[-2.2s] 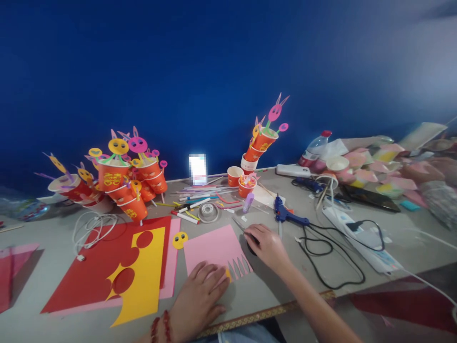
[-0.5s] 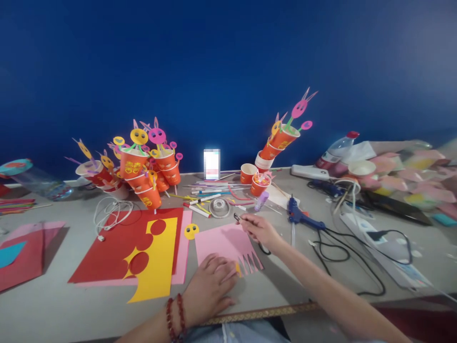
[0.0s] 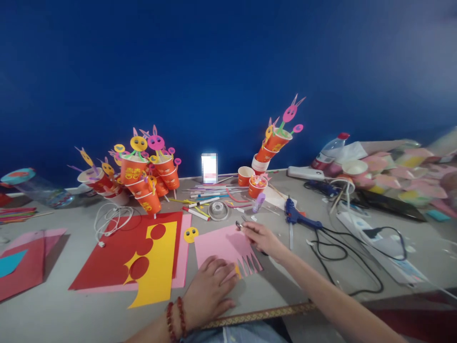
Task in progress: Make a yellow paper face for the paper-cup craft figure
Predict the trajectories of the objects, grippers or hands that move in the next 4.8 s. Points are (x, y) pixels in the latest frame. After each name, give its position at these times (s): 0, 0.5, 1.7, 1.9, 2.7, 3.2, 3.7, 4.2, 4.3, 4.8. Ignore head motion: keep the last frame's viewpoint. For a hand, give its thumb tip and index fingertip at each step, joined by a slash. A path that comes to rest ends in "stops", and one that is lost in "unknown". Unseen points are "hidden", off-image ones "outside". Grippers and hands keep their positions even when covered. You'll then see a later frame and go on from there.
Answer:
black and clear ballpoint pen: (244, 228) (246, 267) (241, 292) (245, 304) (277, 260) (260, 272) (256, 274) stops
left hand: (237, 308)/(239, 278) (237, 309)/(240, 277) (240, 295)/(229, 285) (248, 315)/(232, 306) (209, 230)/(213, 227) (233, 290)/(238, 275) (234, 293)/(239, 275) stops
right hand: (240, 228)/(240, 235) (241, 267)/(240, 270) (250, 296)/(238, 285) (248, 316)/(240, 297) (266, 258)/(256, 244) (245, 261)/(242, 257) (243, 266)/(237, 257) stops

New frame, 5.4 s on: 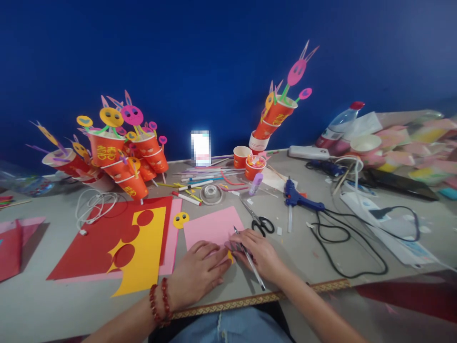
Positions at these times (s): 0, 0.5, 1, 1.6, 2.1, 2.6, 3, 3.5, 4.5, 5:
black and clear ballpoint pen: (250, 259) (263, 247) (252, 248) (252, 251) (252, 252) (254, 255) (255, 262) (257, 275) (251, 244) (258, 257)
left hand: (225, 280)/(231, 262) (225, 281)/(231, 261) (226, 284)/(231, 262) (226, 285)/(231, 262) (225, 284)/(230, 262) (226, 284)/(229, 262) (226, 286)/(230, 261) (226, 286)/(231, 262) (227, 290)/(231, 261) (231, 301)/(234, 261)
right hand: (237, 250)/(229, 242) (243, 245)/(238, 244) (236, 246)/(235, 251) (234, 246)/(234, 250) (235, 248)/(235, 252) (236, 250)/(236, 256) (237, 254)/(237, 261) (238, 263)/(239, 271) (235, 241)/(230, 241) (241, 255)/(241, 261)

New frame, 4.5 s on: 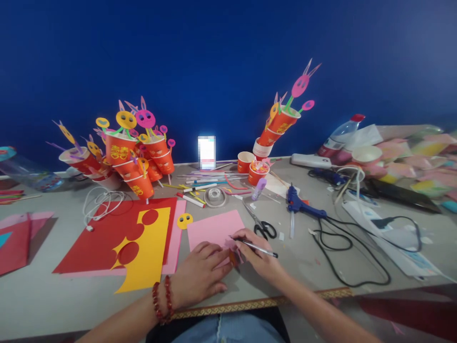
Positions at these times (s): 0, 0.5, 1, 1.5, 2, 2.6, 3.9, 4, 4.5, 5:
black and clear ballpoint pen: (254, 247) (261, 260) (262, 268) (258, 283) (258, 285) (275, 288) (256, 275) (256, 275) (259, 275) (269, 277)
left hand: (229, 292)/(233, 264) (233, 302)/(236, 263) (232, 302)/(237, 263) (227, 270)/(232, 261) (238, 255)/(233, 255) stops
right hand: (238, 243)/(233, 243) (244, 257)/(244, 264) (243, 258)/(238, 258) (244, 261)/(237, 258) (242, 263)/(235, 263) (252, 269)/(243, 263) (238, 264)/(235, 268) (239, 265)/(235, 268) (241, 268)/(238, 272) (248, 267)/(243, 271)

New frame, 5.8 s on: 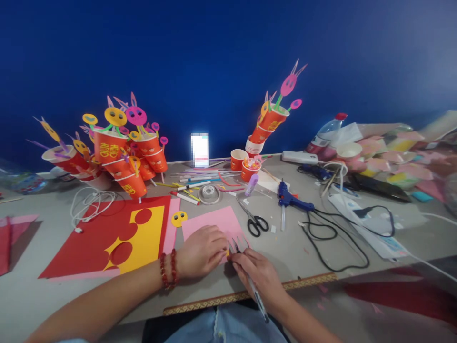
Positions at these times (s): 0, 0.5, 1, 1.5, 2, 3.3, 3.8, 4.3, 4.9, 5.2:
black and clear ballpoint pen: (255, 292) (255, 290) (259, 242) (235, 231) (234, 232) (235, 230) stops
left hand: (226, 255)/(227, 256) (230, 292)/(231, 269) (237, 305)/(230, 271) (232, 296)/(233, 274) stops
right hand: (237, 261)/(230, 263) (238, 262)/(231, 264) (240, 241)/(232, 240) (228, 244)/(228, 246) (229, 245)/(228, 247) (228, 241)/(227, 245) (228, 240)/(227, 245) (228, 237)/(228, 242) stops

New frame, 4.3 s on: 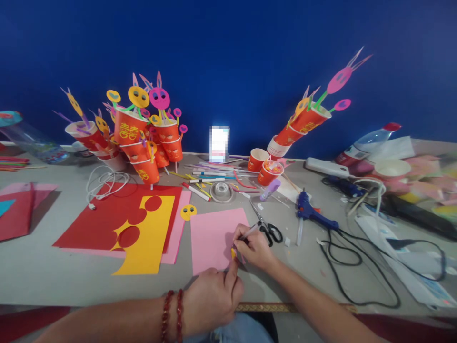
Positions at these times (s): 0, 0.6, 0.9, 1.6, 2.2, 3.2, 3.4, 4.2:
small yellow paper ear cutout: (233, 253) (233, 253) (233, 253) (233, 253) (234, 279) (233, 280) (231, 280) (223, 283)
left hand: (235, 300)/(234, 279) (236, 301)/(235, 279) (236, 300)/(235, 279) (236, 304)/(234, 279) (234, 306)/(235, 303) (237, 310)/(237, 302) (234, 298)/(232, 294) (226, 273)/(223, 273)
right hand: (238, 241)/(237, 246) (238, 240)/(238, 244) (238, 240)/(238, 244) (241, 239)/(241, 243) (237, 228)/(231, 228) stops

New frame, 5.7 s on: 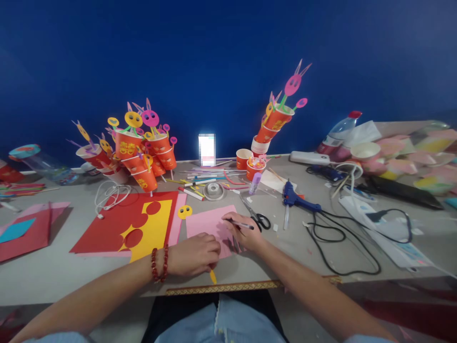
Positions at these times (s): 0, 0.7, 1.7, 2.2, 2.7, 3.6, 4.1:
small yellow paper ear cutout: (213, 276) (214, 275) (222, 247) (221, 247) (222, 249) (221, 248) hidden
left hand: (214, 267)/(214, 267) (211, 269)/(211, 268) (216, 241)/(219, 241) (217, 276)/(224, 254) (215, 275)/(224, 256) (215, 275)/(224, 255) (217, 283)/(225, 255)
right hand: (227, 222)/(221, 222) (226, 222)/(222, 222) (226, 221)/(221, 220) (226, 220)/(221, 219) (226, 220)/(219, 217) (226, 220)/(218, 217) (230, 230)/(227, 229)

